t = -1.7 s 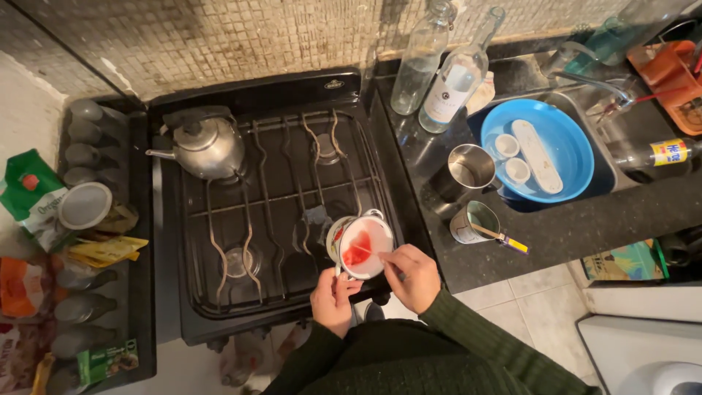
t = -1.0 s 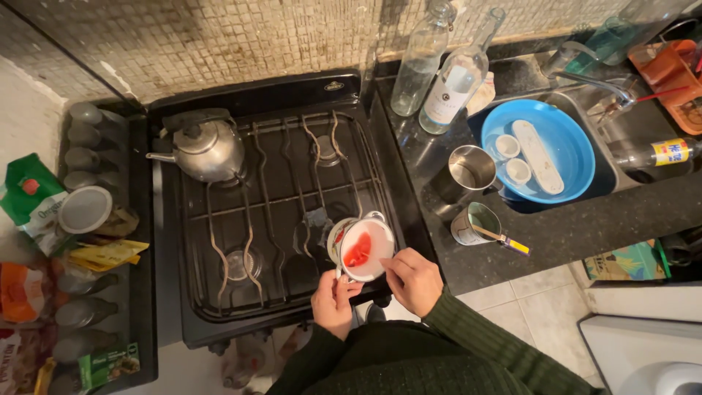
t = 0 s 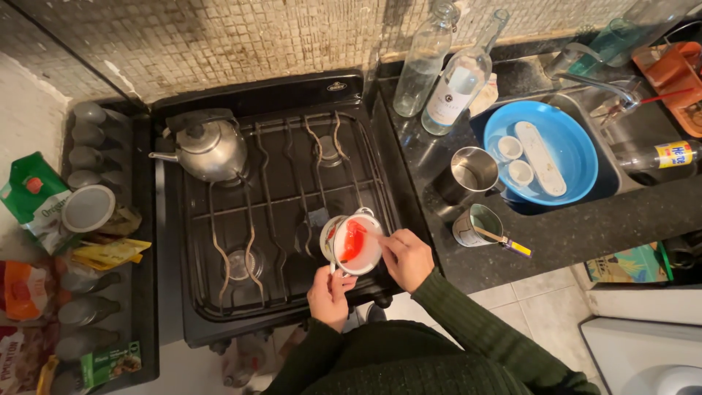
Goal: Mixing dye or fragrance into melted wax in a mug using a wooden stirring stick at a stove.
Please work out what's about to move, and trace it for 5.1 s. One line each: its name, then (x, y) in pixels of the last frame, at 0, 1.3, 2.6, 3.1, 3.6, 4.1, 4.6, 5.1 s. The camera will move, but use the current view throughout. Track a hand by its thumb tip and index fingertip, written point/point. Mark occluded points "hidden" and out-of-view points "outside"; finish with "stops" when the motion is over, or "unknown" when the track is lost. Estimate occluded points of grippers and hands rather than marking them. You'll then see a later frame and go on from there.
wooden stirring stick: (370, 233) (371, 229) (369, 257) (371, 249) (371, 248) (374, 237) (366, 264) (375, 236)
right hand: (387, 246)/(382, 239) (386, 244)/(381, 236) (384, 269)/(378, 261) (387, 259)/(384, 251) (387, 259)/(385, 251) (391, 249)/(386, 241) (383, 276)/(377, 268) (393, 252)/(390, 245)

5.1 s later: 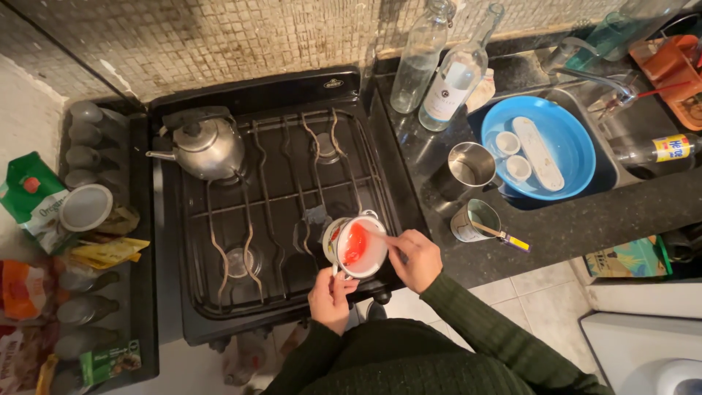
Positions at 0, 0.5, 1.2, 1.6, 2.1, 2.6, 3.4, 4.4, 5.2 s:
wooden stirring stick: (374, 233) (374, 242) (374, 250) (374, 230) (374, 236) (375, 248) (374, 250) (368, 236) (372, 240)

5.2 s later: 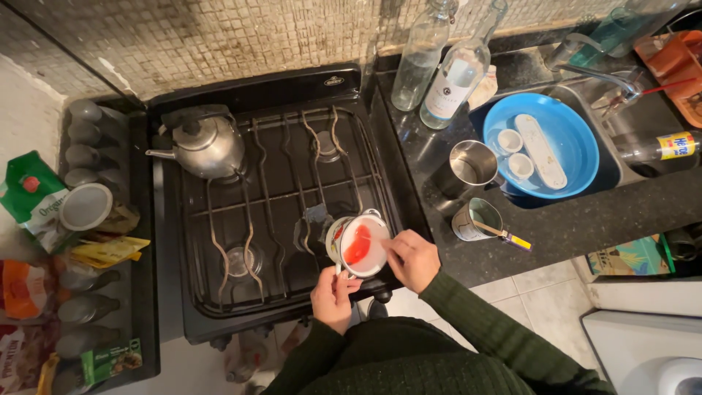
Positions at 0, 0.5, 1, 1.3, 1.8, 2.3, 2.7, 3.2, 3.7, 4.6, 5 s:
white enamel mug: (361, 244) (362, 243) (360, 245) (362, 245) (358, 246) (356, 243) (349, 241) (293, 247) (251, 265) (233, 264) (224, 257)
wooden stirring stick: (372, 239) (361, 257) (366, 238) (375, 245) (365, 236) (367, 261) (367, 261) (317, 265) (279, 275) (260, 278) (252, 271)
stainless steel cup: (469, 167) (469, 167) (469, 167) (469, 167) (469, 167) (469, 167) (469, 167) (476, 168) (442, 162) (352, 226) (352, 226)
left hand: (346, 277)/(346, 270) (345, 277)/(345, 270) (345, 279)/(347, 272) (345, 279)/(346, 271) (344, 279)/(345, 272) (339, 276)/(341, 268) (333, 274)/(335, 267) (281, 289)/(283, 280) (246, 306)/(253, 301) (223, 307)/(229, 301) (212, 298)/(220, 293)
right hand: (390, 250)/(384, 241) (376, 269)/(369, 263) (378, 245)/(371, 239) (389, 255)/(385, 248) (374, 243)/(367, 237) (387, 272)/(378, 263) (398, 274)/(389, 252) (498, 170)/(502, 173) (467, 159)/(467, 154) (387, 216)/(391, 202) (392, 311)/(388, 310)

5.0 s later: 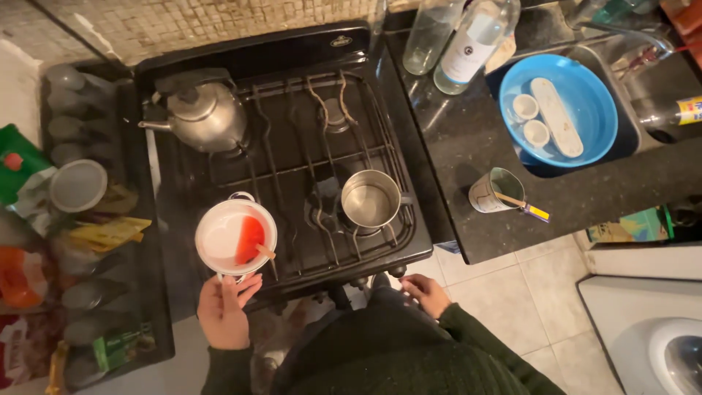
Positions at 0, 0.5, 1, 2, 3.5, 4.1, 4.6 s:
white enamel mug: (236, 237) (232, 239) (239, 237) (504, 273) (508, 264) (509, 266) (495, 260)
wooden stirring stick: (265, 251) (262, 254) (268, 253) (541, 308) (534, 275) (517, 281) (507, 284)
left hand: (227, 280)/(234, 275) (223, 283)/(231, 276) (228, 283)/(234, 274) (472, 310)/(465, 299) (477, 295)/(474, 286) (478, 295)/(476, 287) (467, 290)/(468, 284)
right hand: (405, 285)/(399, 284) (396, 275)/(393, 280) (393, 280)/(396, 290) (566, 327)/(563, 320) (562, 289)/(555, 287) (546, 292)/(539, 291) (548, 294)/(536, 297)

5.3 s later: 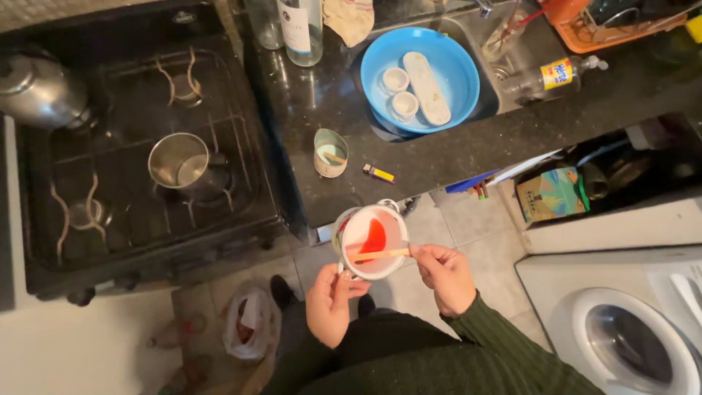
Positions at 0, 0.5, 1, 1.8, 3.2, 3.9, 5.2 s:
white enamel mug: (372, 240) (426, 247) (419, 260) (358, 277) (306, 248) (309, 244) (314, 244)
wooden stirring stick: (381, 255) (432, 246) (455, 255) hidden (309, 269) (319, 250) (325, 244)
left hand: (347, 276)/(351, 268) (405, 284)/(407, 279) (393, 286)/(398, 282) (334, 305)/(340, 300) (277, 281)/(280, 277) (285, 278)/(284, 275) (293, 278)/(293, 272)
right hand: (418, 252)/(410, 256) (471, 243)/(465, 250) (495, 266)/(484, 266) (390, 180)/(395, 176) (328, 282)/(321, 275) (336, 262)/(332, 257) (342, 254)/(338, 249)

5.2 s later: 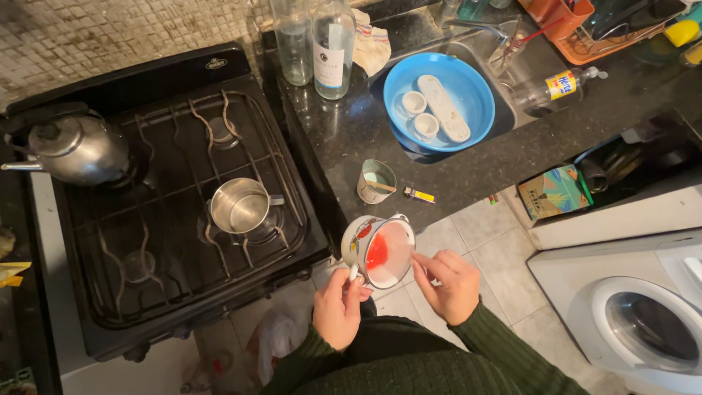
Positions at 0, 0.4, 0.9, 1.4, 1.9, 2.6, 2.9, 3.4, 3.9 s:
wooden stirring stick: (400, 251) (399, 251) (390, 268) (397, 256) (384, 272) (383, 259) (382, 262) (381, 269) (383, 263)
right hand: (417, 263)/(414, 257) (416, 262)/(412, 257) (407, 279)/(402, 274) (412, 266)/(410, 263) (402, 282)/(397, 277) (398, 267)/(396, 264) (399, 270)/(395, 264) (397, 279)/(394, 275) (398, 271)/(396, 266)

